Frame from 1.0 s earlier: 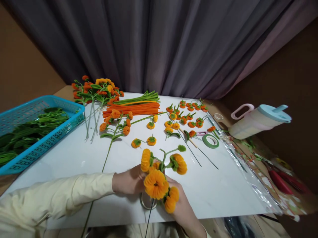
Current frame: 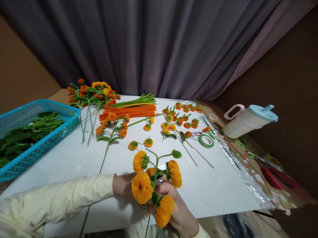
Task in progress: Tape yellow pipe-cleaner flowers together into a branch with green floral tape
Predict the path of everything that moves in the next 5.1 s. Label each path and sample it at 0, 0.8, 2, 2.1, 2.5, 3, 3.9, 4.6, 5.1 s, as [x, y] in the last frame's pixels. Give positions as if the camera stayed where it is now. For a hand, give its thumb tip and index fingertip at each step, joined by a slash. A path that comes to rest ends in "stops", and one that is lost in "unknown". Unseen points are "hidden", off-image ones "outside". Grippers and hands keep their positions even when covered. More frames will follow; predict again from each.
yellow pipe-cleaner flower branch: [155, 185] [158, 174] [157, 162] [156, 155] [151, 150] [153, 152] [150, 149] [152, 152] [152, 152]
single yellow pipe-cleaner flower: [148, 142] [148, 142] hidden hidden hidden hidden hidden [178, 155] [163, 154]
left hand: [152, 204]/[148, 193] [160, 192]/[161, 187] [160, 173]/[163, 175] [159, 165]/[162, 163] [155, 157]/[157, 157] [156, 165]/[157, 162] [154, 158]/[154, 163] [155, 158]/[157, 160] [155, 158]/[157, 161]
right hand: [151, 201]/[155, 203] [153, 191]/[156, 200] [167, 169]/[166, 157] [165, 158]/[163, 152] [165, 157]/[158, 149] [153, 144]/[148, 139] [175, 117]/[170, 115] [182, 162]/[161, 154] [171, 170]/[159, 159]

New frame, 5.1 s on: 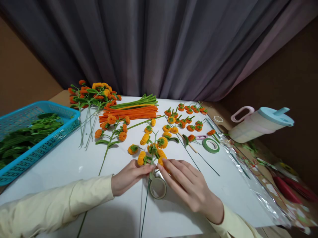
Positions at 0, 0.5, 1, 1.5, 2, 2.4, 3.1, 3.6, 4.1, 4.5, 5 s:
yellow pipe-cleaner flower branch: [152, 159] [151, 160] [152, 161] [151, 161] [151, 162] [151, 165] [151, 170] [158, 177] [164, 142] [162, 136] [163, 136]
single yellow pipe-cleaner flower: [163, 163] [157, 165] [158, 166] [157, 165] [157, 167] [158, 171] [158, 177] hidden hidden hidden hidden
left hand: [155, 166]/[157, 169] [156, 171]/[157, 171] [156, 172]/[154, 173] [155, 172]/[150, 177] [156, 174]/[155, 176] [155, 179]/[159, 171] [157, 188]/[159, 178] [152, 204]/[148, 187] [168, 148]/[167, 149] [166, 142]/[168, 145] [165, 144]/[165, 154]
right hand: [172, 181]/[159, 168] [167, 176]/[155, 166] [166, 187]/[165, 179] [149, 181]/[149, 181] [152, 181]/[152, 186] [151, 184]/[152, 193] [151, 187]/[150, 196] [148, 195]/[150, 201] [156, 158]/[159, 165] [160, 148]/[160, 157] [157, 151]/[156, 157]

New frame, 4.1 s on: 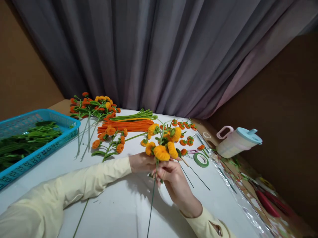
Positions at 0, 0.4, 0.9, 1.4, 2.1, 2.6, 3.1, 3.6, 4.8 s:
left hand: [163, 160]/[162, 161] [162, 154]/[163, 157] [161, 156]/[160, 165] [161, 152]/[161, 144] [156, 148]/[155, 141] [158, 153]/[152, 147] [158, 151]/[153, 147] [158, 150]/[153, 147] [155, 147]/[156, 147]
right hand: [154, 168]/[156, 175] [156, 159]/[156, 169] [154, 162]/[152, 168] [157, 161]/[155, 166] [157, 160]/[156, 167] [156, 161]/[156, 168] [156, 160]/[156, 167] [156, 160]/[156, 167] [155, 163]/[155, 169]

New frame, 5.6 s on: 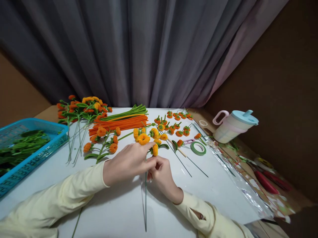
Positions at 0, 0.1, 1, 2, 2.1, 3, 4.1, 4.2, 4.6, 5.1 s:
yellow pipe-cleaner flower branch: [147, 145] [147, 145] [146, 146] [145, 149] [145, 149] [144, 150] [154, 141] [153, 140] [152, 142] [151, 145]
left hand: [153, 157]/[154, 146] [153, 157]/[153, 147] [143, 152]/[150, 145] [142, 150]/[146, 146] [142, 151]/[146, 146] [146, 157]/[148, 148] [150, 150]/[149, 150] [151, 151]/[150, 149] [149, 152]/[148, 147] [146, 147]/[150, 139]
right hand: [150, 166]/[149, 171] [151, 168]/[150, 172] [144, 162]/[147, 169] [143, 162]/[145, 169] [142, 163]/[145, 169] [142, 164]/[141, 169] [151, 155]/[153, 159] [150, 155]/[153, 161] [150, 155]/[153, 162] [149, 158]/[151, 164]

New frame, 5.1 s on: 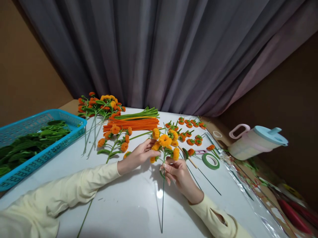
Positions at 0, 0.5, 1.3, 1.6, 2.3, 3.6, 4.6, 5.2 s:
yellow pipe-cleaner flower branch: [165, 150] [164, 151] [165, 150] [165, 149] [164, 151] [164, 155] stops
left hand: [161, 152]/[164, 144] [161, 148]/[162, 143] [160, 149]/[161, 144] [159, 150]/[159, 145] [159, 151]/[157, 142] [165, 150]/[163, 143] [163, 171]/[167, 158] [164, 173]/[171, 162]
right hand: [163, 164]/[163, 170] [161, 165]/[165, 171] [162, 163]/[164, 170] [163, 163]/[164, 170] [162, 164]/[163, 170] [159, 168]/[162, 175] [161, 169]/[164, 177] [161, 170]/[169, 177]

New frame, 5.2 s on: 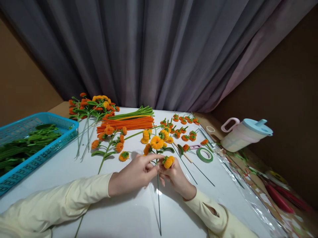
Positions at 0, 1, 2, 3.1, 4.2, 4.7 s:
left hand: [158, 169]/[165, 158] [158, 161]/[155, 170] [159, 158]/[145, 176] [158, 163]/[150, 173] [161, 160]/[154, 166] [156, 159]/[157, 161]
right hand: [155, 166]/[164, 173] [160, 162]/[164, 173] [154, 165]/[157, 174] [154, 175]/[159, 178] [152, 163]/[152, 173] [151, 163]/[152, 173]

